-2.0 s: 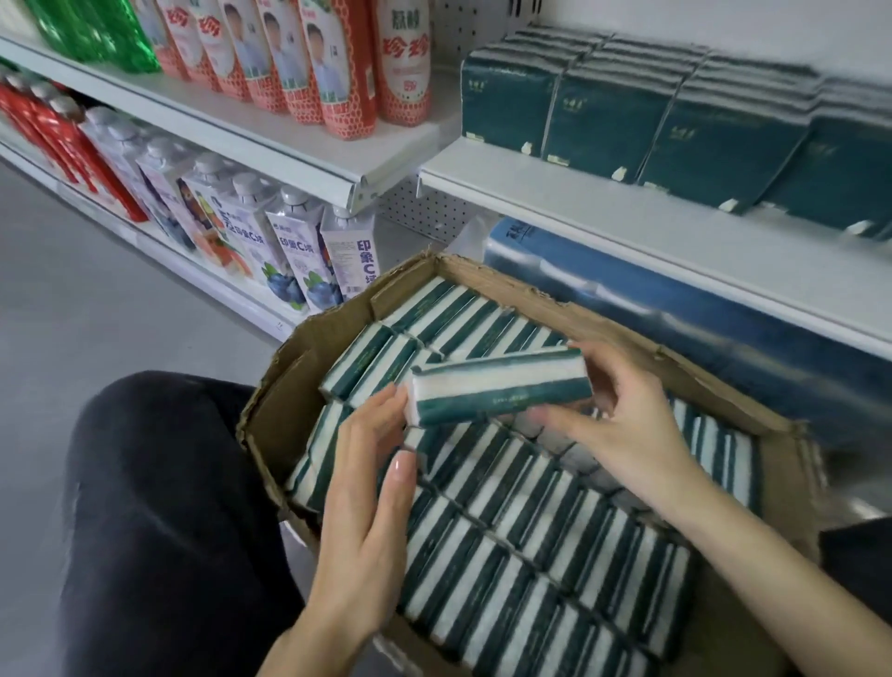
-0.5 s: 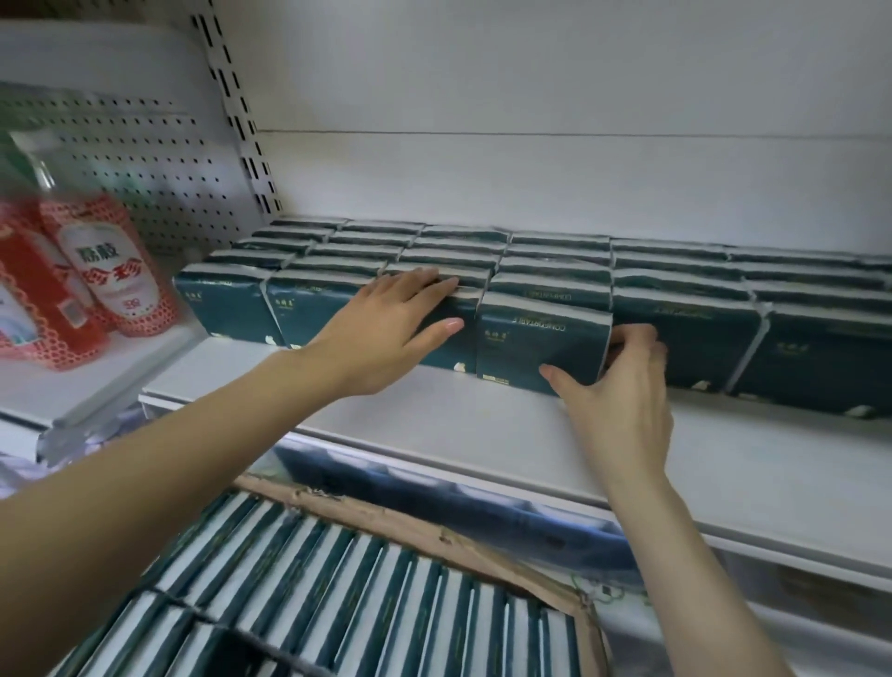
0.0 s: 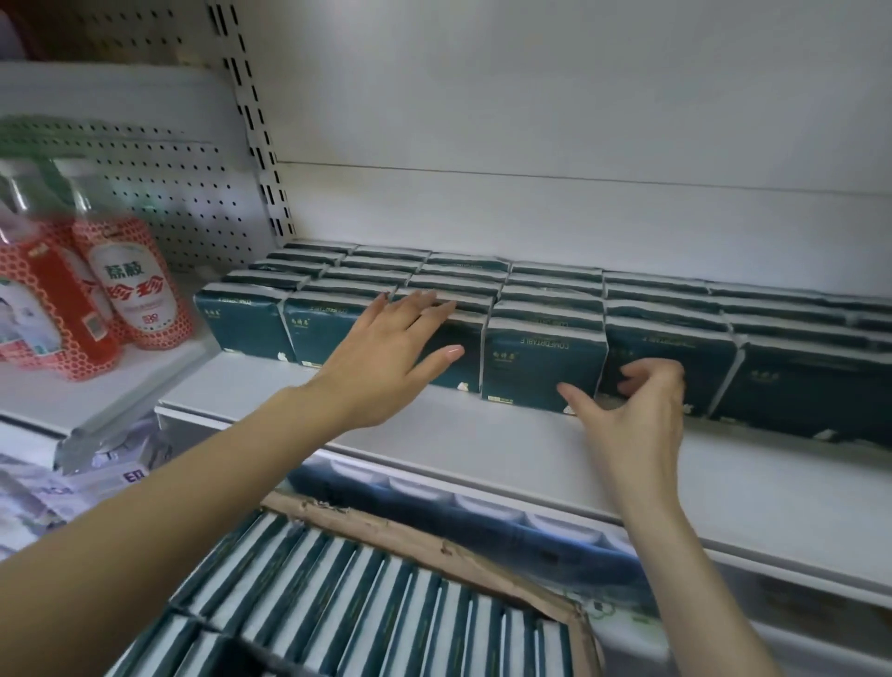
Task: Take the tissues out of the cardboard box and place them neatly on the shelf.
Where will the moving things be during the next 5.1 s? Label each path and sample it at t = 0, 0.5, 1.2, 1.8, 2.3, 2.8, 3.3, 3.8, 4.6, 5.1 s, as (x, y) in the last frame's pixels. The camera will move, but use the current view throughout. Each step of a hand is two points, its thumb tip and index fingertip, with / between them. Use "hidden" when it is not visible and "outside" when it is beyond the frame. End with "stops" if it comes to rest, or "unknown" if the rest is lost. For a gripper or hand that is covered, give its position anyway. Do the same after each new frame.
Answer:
green and white tissue pack: hidden outside outside outside outside outside (340, 547) (578, 454) (652, 388) (637, 376)
left hand: (460, 349)/(453, 302) (182, 499)/(242, 411) outside outside outside outside outside/(192, 582) (481, 536)/(484, 424) (550, 371)/(562, 295) (550, 367)/(560, 294)
right hand: (562, 384)/(627, 369) (407, 516)/(435, 481) outside/(155, 655) outside/(194, 618) outside/(206, 667) outside (319, 567)/(336, 554) (587, 511)/(637, 481) (681, 426)/(734, 345) (659, 425)/(686, 348)

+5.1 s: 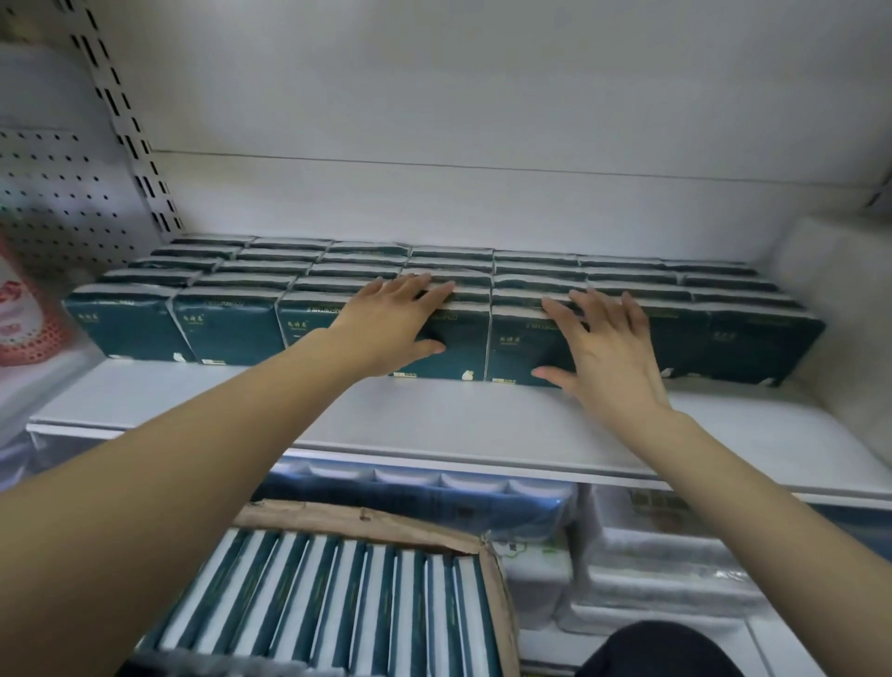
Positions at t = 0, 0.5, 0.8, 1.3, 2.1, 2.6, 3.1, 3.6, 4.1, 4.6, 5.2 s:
green and white tissue pack: outside outside outside outside outside outside outside (208, 560) (552, 429) (702, 382) (650, 356)
left hand: (446, 339)/(451, 272) (357, 371)/(368, 277) (136, 513)/(167, 402) outside outside outside outside (58, 675)/(126, 551) (457, 441)/(477, 386) (574, 325)/(548, 281) (570, 363)/(564, 307)
right hand: (543, 380)/(559, 312) (413, 371)/(419, 277) (180, 496)/(191, 399) outside outside/(63, 653) outside outside (258, 523)/(279, 511) (562, 427)/(592, 394) (721, 382)/(743, 357) (656, 367)/(710, 311)

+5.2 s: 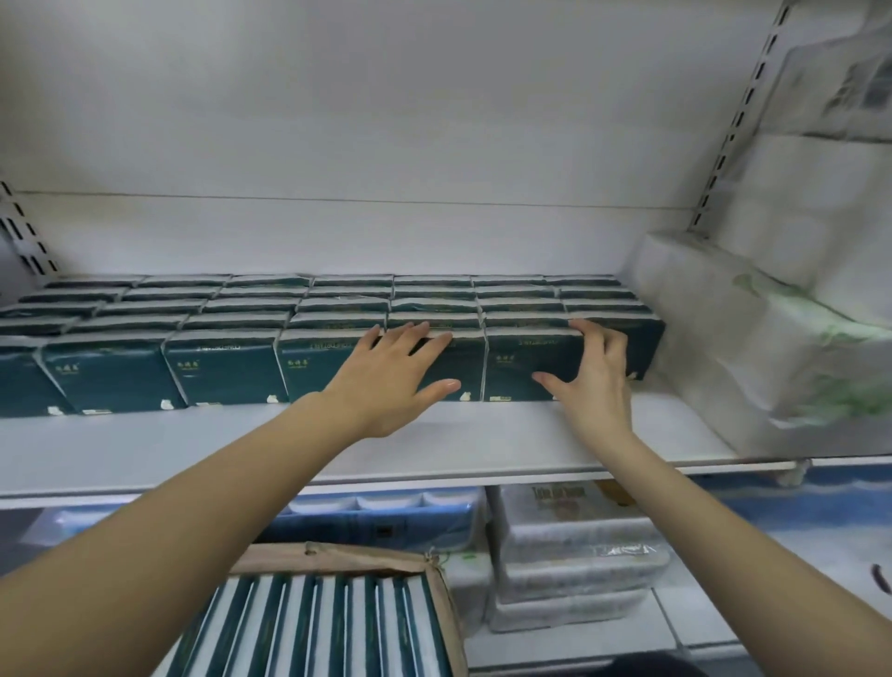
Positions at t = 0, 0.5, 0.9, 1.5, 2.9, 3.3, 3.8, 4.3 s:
left hand: (454, 377)/(450, 327) (404, 405)/(397, 331) (101, 597)/(117, 496) outside outside outside outside outside
right hand: (537, 373)/(575, 320) (480, 391)/(518, 327) (194, 577)/(226, 491) outside outside outside outside outside

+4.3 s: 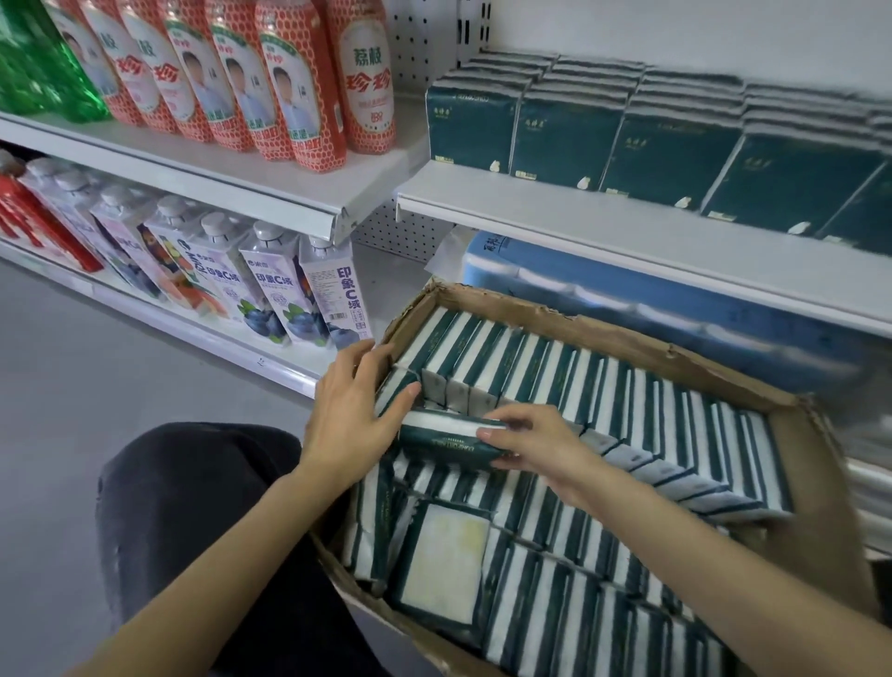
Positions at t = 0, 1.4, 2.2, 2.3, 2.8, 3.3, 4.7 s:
green and white tissue pack: (453, 437) outside outside outside outside hidden hidden
green and white tissue pack: (374, 523) (374, 523) (374, 523) (374, 523) (374, 523) (374, 523) (398, 494)
left hand: (415, 382)/(393, 350) outside outside outside (691, 253)/(721, 167) (355, 433)/(297, 365) (348, 411)/(342, 397)
right hand: (479, 433)/(474, 423) outside outside outside (743, 257)/(743, 156) (431, 489)/(435, 418) (420, 467)/(423, 457)

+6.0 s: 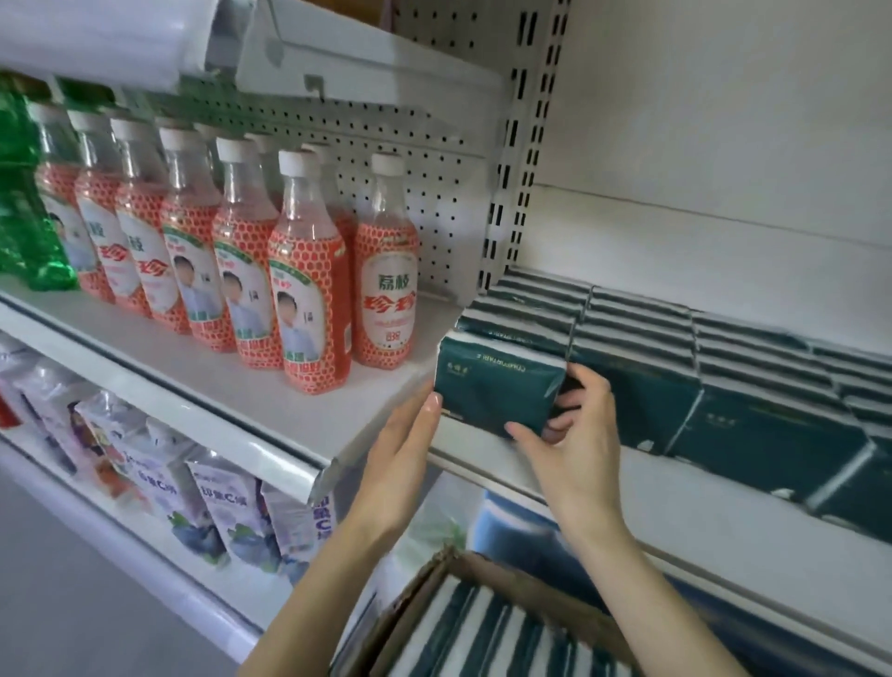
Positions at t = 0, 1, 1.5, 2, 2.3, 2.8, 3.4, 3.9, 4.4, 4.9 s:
green and white tissue pack: outside outside outside outside outside outside outside outside outside (638, 601)
left hand: (437, 403)/(446, 373) (459, 397)/(467, 382) (453, 407)/(455, 385) outside/(344, 671) outside outside outside outside outside (515, 608)/(503, 480)
right hand: (508, 422)/(558, 364) (535, 393)/(558, 383) (537, 393)/(573, 383) outside outside outside outside outside outside (627, 573)/(686, 562)

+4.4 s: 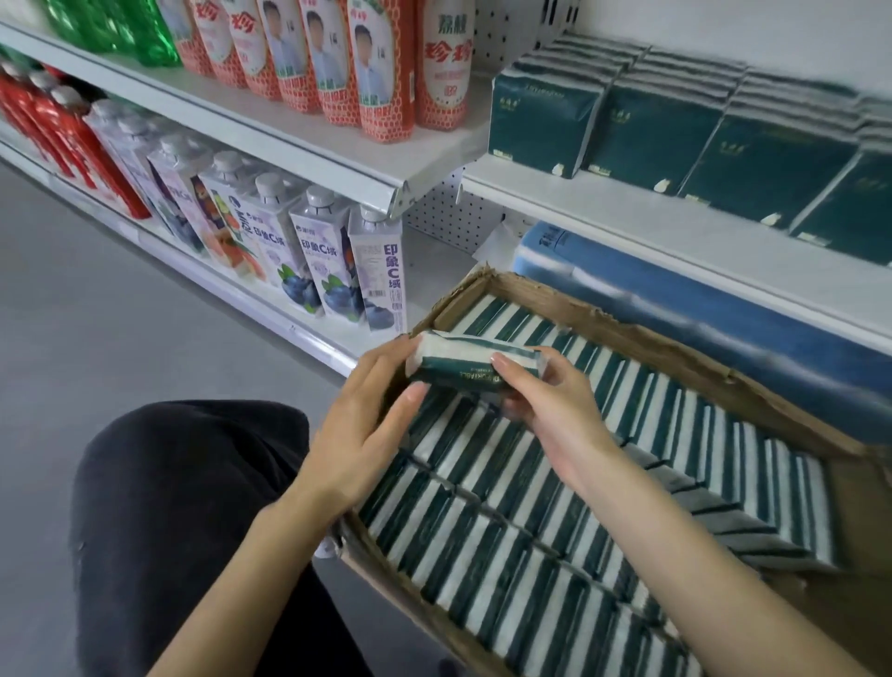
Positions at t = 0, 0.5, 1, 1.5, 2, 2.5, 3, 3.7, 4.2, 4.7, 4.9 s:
green and white tissue pack: (474, 363) (610, 191) (644, 149) stops
left hand: (418, 379)/(430, 340) (528, 157)/(532, 138) (525, 134)/(487, 93) (552, 120)/(506, 96) (553, 117)/(512, 103) (539, 113)/(511, 97) (544, 118)/(515, 98) (538, 121)/(499, 103) (460, 243)/(430, 227) (420, 334)/(429, 338) (437, 339)/(438, 329)
right hand: (493, 358)/(501, 359) (613, 212)/(656, 201) (650, 163)/(705, 147) (648, 159)/(714, 157) (650, 158)/(692, 176) (643, 158)/(700, 168) (640, 156)/(698, 166) (641, 159)/(715, 157) (575, 228)/(615, 218) (426, 386)/(456, 348) (421, 392)/(454, 352)

